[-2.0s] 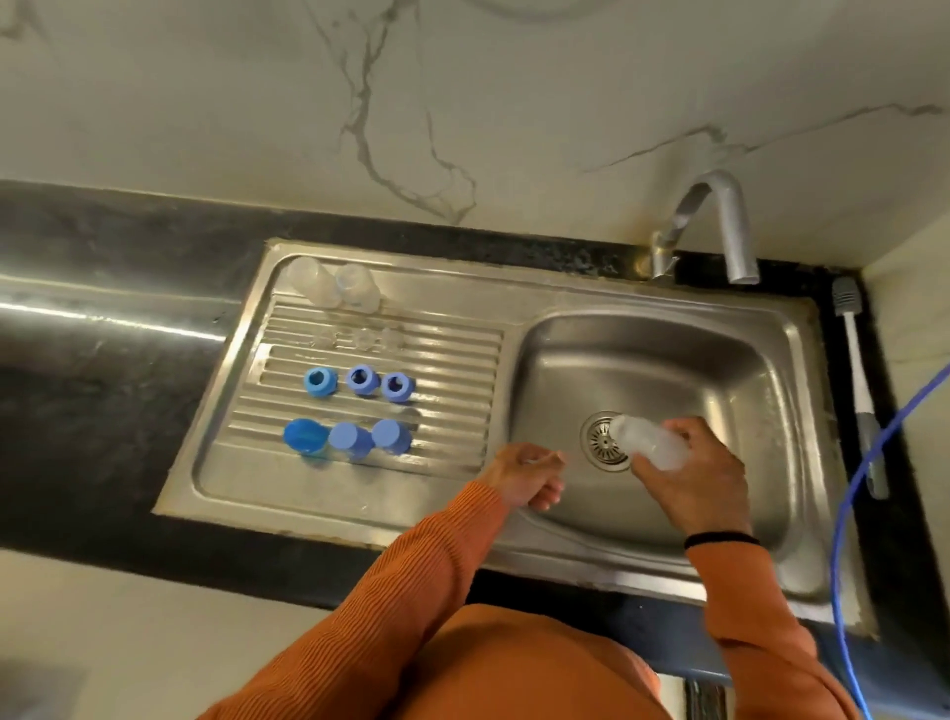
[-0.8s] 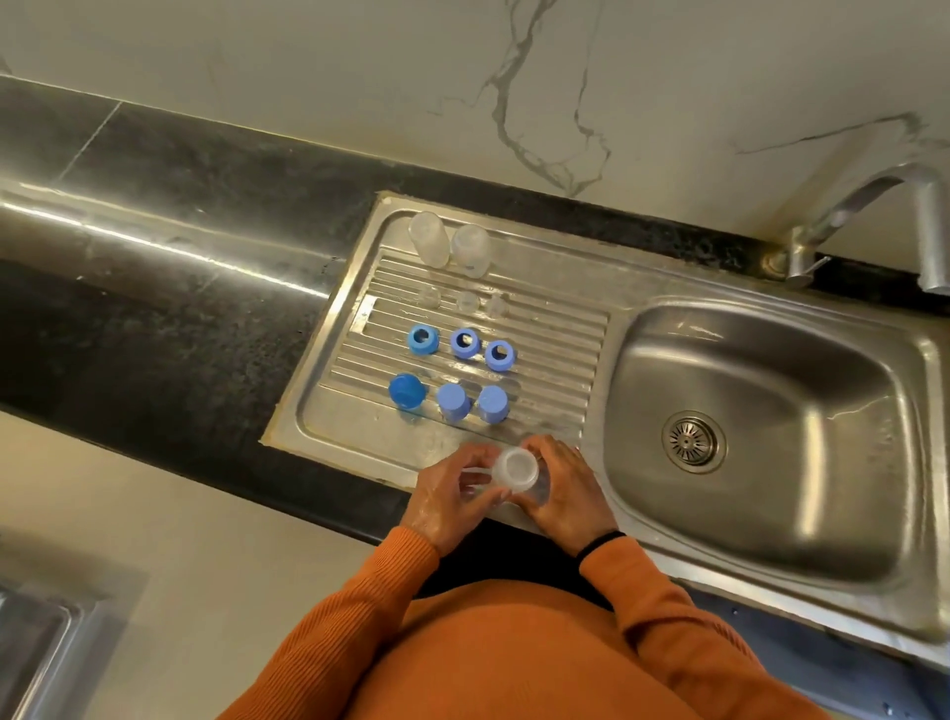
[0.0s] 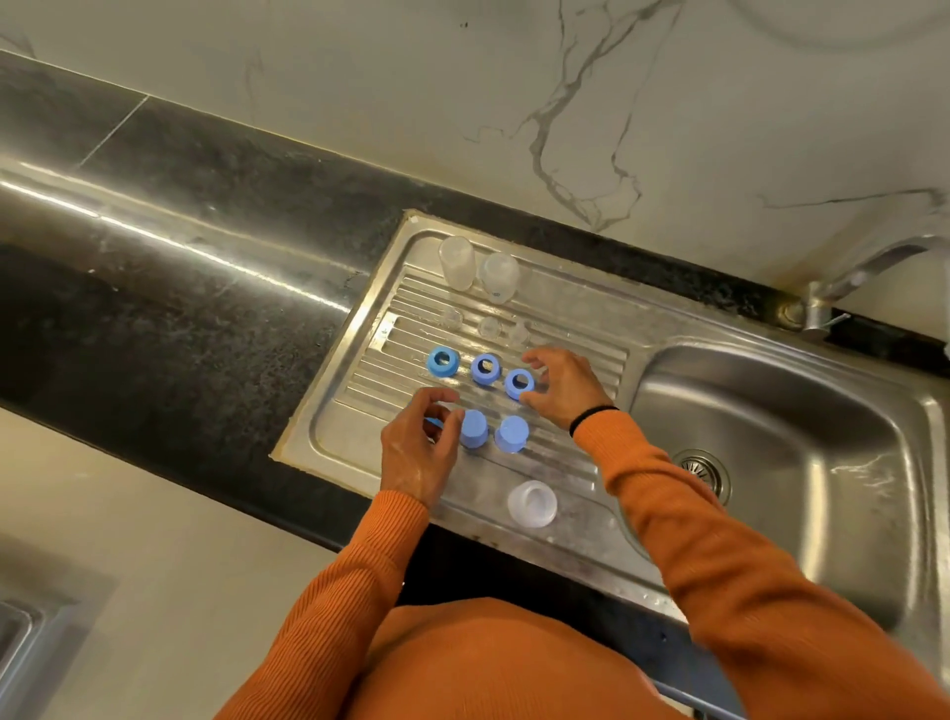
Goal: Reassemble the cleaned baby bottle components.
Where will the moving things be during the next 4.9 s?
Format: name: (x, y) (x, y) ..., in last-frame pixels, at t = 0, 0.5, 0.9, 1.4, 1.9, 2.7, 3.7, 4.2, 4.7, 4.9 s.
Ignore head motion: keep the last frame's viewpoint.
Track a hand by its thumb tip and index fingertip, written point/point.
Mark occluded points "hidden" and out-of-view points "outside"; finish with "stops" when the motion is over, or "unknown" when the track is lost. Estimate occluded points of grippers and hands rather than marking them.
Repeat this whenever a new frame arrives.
clear silicone nipple: (518, 333) (518, 337) (519, 334) (546, 339) (625, 341) (722, 472) (823, 483) (855, 495) (883, 515) (863, 508)
periwinkle blue screw ring: (520, 383) (520, 383) (520, 383) (520, 383) (522, 384) (527, 386) (727, 429) (720, 444) (831, 475) (848, 481)
left hand: (459, 408)/(454, 396) (465, 356)/(460, 346) (469, 339)/(462, 327) (496, 336)/(491, 322) (593, 330)/(588, 320) (522, 389)/(541, 359) (729, 438)/(730, 419) (724, 454)/(737, 422) (842, 471)/(832, 477) (848, 482)/(862, 485)
right hand: (526, 398)/(525, 363) (515, 344)/(525, 331) (521, 329)/(527, 323) (551, 337)/(557, 327) (641, 341)/(647, 330) (743, 471)/(750, 471) (825, 486)/(835, 488) (895, 502)/(878, 482) outside/(934, 520) (915, 520)/(930, 509)

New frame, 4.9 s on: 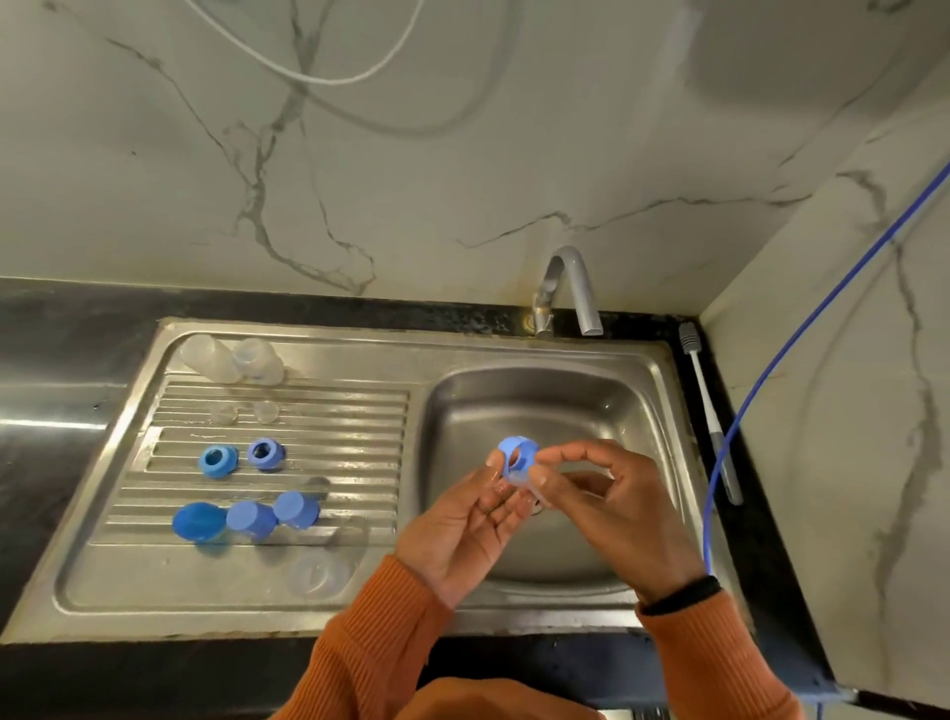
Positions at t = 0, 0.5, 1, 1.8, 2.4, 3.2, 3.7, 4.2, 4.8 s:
clear plastic baby bottle: (319, 573) (319, 573) (319, 573) (319, 573) (319, 573) (319, 573) (319, 573) (431, 510) (494, 439)
clear silicone nipple: (525, 475) hidden hidden (568, 420) (528, 406) (503, 476) (455, 497) (514, 480) (593, 457)
periwinkle blue screw ring: (517, 456) (502, 424) (558, 388) (584, 430) (540, 428) (481, 496) (424, 501) (510, 470) (565, 448)
left hand: (504, 458)/(528, 455) (496, 442)/(526, 431) (536, 389)/(555, 389) (546, 396)/(555, 402) (503, 382)/(516, 386) (343, 493)/(334, 483) (335, 609)/(298, 551) (449, 488)/(446, 475) (513, 444)/(492, 417)
right hand: (532, 474)/(538, 462) (504, 436)/(524, 419) (557, 425)/(556, 393) (587, 418)/(564, 398) (552, 409)/(534, 405) (478, 488)/(487, 485) (428, 502)/(439, 482) (521, 477)/(517, 463) (556, 473)/(577, 433)

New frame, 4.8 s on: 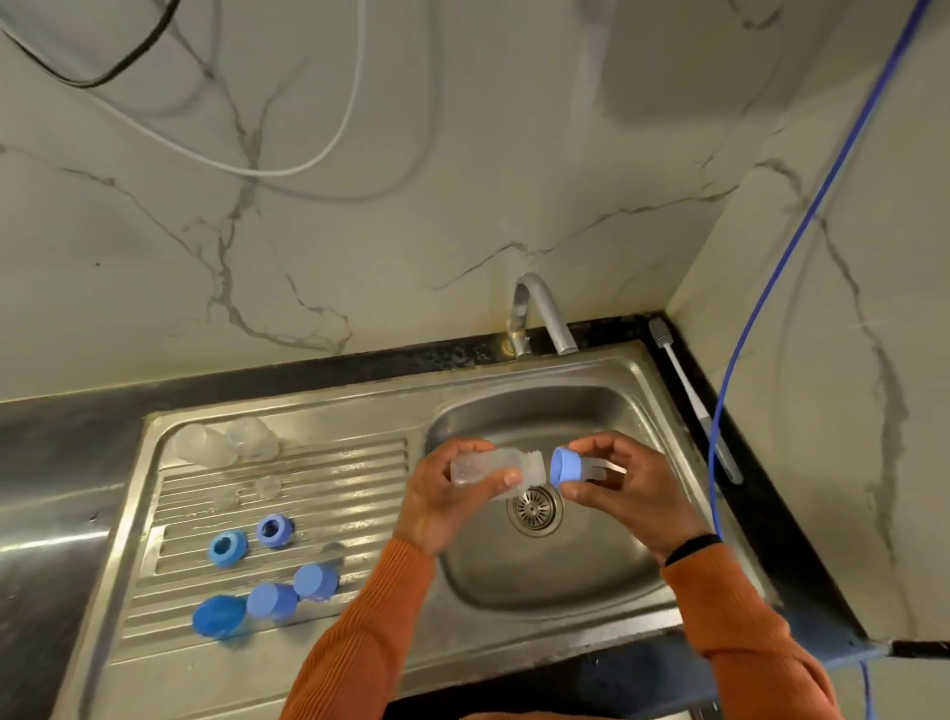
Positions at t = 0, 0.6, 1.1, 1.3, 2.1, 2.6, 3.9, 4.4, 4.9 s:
clear plastic baby bottle: (497, 471) (439, 419) (424, 427) (418, 423) (404, 418) (460, 533) (399, 564) (350, 580) (360, 575)
clear silicone nipple: (594, 469) (541, 420) (523, 425) (516, 426) (530, 412) hidden (471, 525) (445, 525) (420, 525)
periwinkle blue screw ring: (566, 468) (507, 419) (493, 433) (482, 423) (486, 412) (532, 527) (449, 536) (405, 558) (399, 545)
left hand: (516, 473)/(491, 450) (467, 436)/(449, 380) (449, 444)/(433, 388) (441, 437)/(428, 388) (442, 450)/(406, 369) (498, 562)/(462, 489) (436, 564)/(389, 530) (385, 590)/(346, 548) (389, 583)/(373, 547)
right hand: (562, 492)/(574, 450) (506, 450)/(520, 385) (496, 400)/(506, 446) (476, 420)/(493, 399) (486, 447)/(514, 357) (544, 521)/(537, 491) (453, 544)/(447, 504) (391, 539)/(404, 562) (390, 538)/(399, 525)

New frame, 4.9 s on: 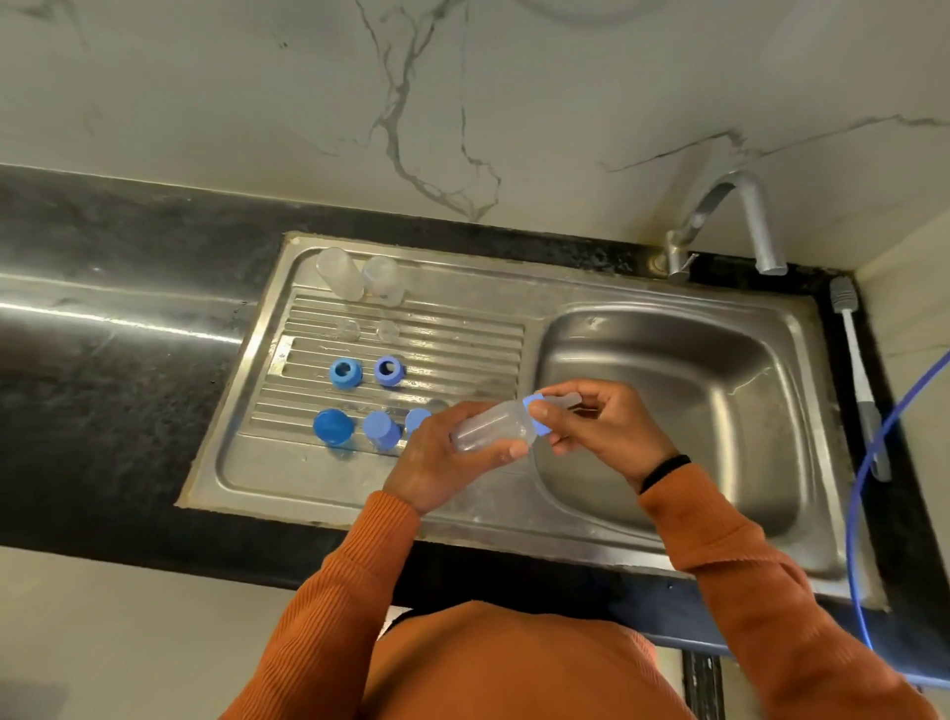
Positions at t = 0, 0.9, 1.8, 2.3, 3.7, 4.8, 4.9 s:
clear plastic baby bottle: (493, 429) (422, 411) (573, 416) (599, 411) (657, 384) (649, 420) (630, 421)
clear silicone nipple: (564, 402) (396, 331) (637, 415) hidden hidden hidden hidden
periwinkle blue screw ring: (536, 414) (408, 361) (622, 416) (668, 412) hidden hidden hidden
periwinkle blue bottle cap: (417, 422) (487, 407) (716, 448) (698, 419) (756, 385) (698, 342) (669, 340)
left hand: (526, 444)/(505, 409) (427, 402)/(421, 385) (616, 430)/(584, 393) (635, 416)/(602, 381) (706, 388)/(678, 358) (685, 399)/(667, 398) (657, 399)/(646, 400)
right hand: (535, 403)/(535, 397) (492, 411)/(498, 372) (733, 448)/(738, 442) (729, 437)/(727, 395) (773, 422)/(783, 369) (666, 470)/(718, 310) (654, 481)/(688, 311)

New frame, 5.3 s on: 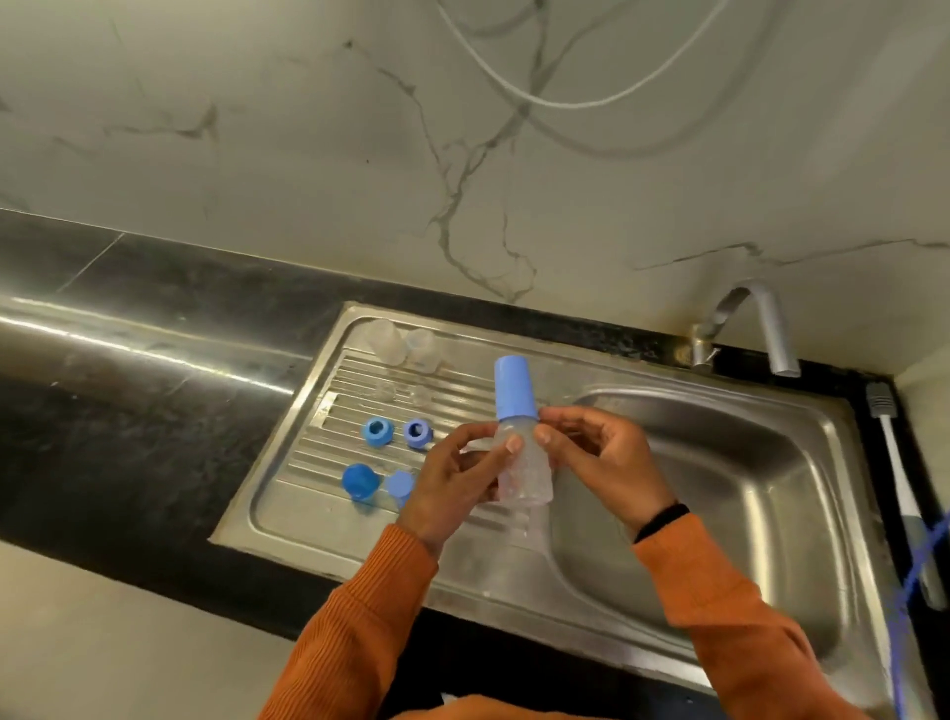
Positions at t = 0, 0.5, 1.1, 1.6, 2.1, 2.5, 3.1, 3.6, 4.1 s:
clear plastic baby bottle: (522, 463) (320, 401) (301, 339) stops
periwinkle blue bottle cap: (515, 387) (291, 337) (280, 304) stops
clear baby bottle with cartoon print: (423, 350) (423, 350) (423, 350) (423, 350) (423, 350) (426, 349) (622, 430) (694, 515) (698, 512)
left hand: (516, 441)/(508, 431) (291, 381)/(292, 363) (275, 330)/(274, 314) (271, 343)/(262, 325) (325, 379)/(323, 366) (351, 370)/(346, 355) (565, 482)/(567, 471) (633, 537)/(627, 540) (637, 531)/(635, 543)
right hand: (538, 436)/(541, 415) (308, 376)/(320, 357) (299, 333)/(305, 309) (298, 336)/(310, 312) (400, 352)/(420, 332) (413, 357)/(429, 324) (627, 454)/(642, 420) (682, 520)/(701, 504) (685, 520)/(707, 504)

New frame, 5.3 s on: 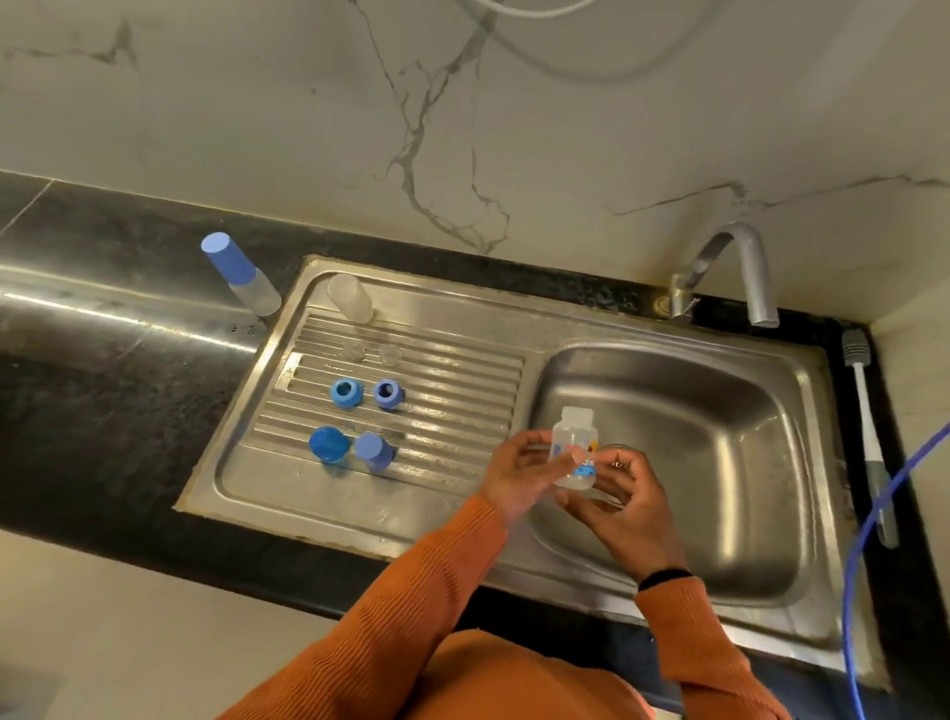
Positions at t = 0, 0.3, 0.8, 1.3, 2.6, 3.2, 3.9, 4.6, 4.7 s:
clear baby bottle with cartoon print: (574, 448) (456, 450) (308, 456) (281, 424) (549, 494) (561, 455) (445, 518) (467, 533) (467, 533)
clear silicone nipple: (389, 353) (389, 353) (389, 353) (382, 350) (649, 492) (635, 464) (541, 446) (615, 468) (635, 469)
left hand: (582, 459)/(560, 442) (466, 459)/(448, 436) (315, 476)/(312, 441) (290, 438)/(284, 415) (574, 498)/(548, 497) (574, 471)/(552, 439) (454, 549)/(450, 496) (547, 461)/(551, 436) (549, 470)/(549, 448)
right hand: (559, 500)/(593, 462) (515, 475)/(509, 457) (396, 373)/(394, 359) (380, 350)/(386, 342) (647, 491)/(645, 499) (628, 470)/(637, 469) (533, 453)/(539, 447) (615, 466)/(618, 470) (647, 466)/(656, 476)

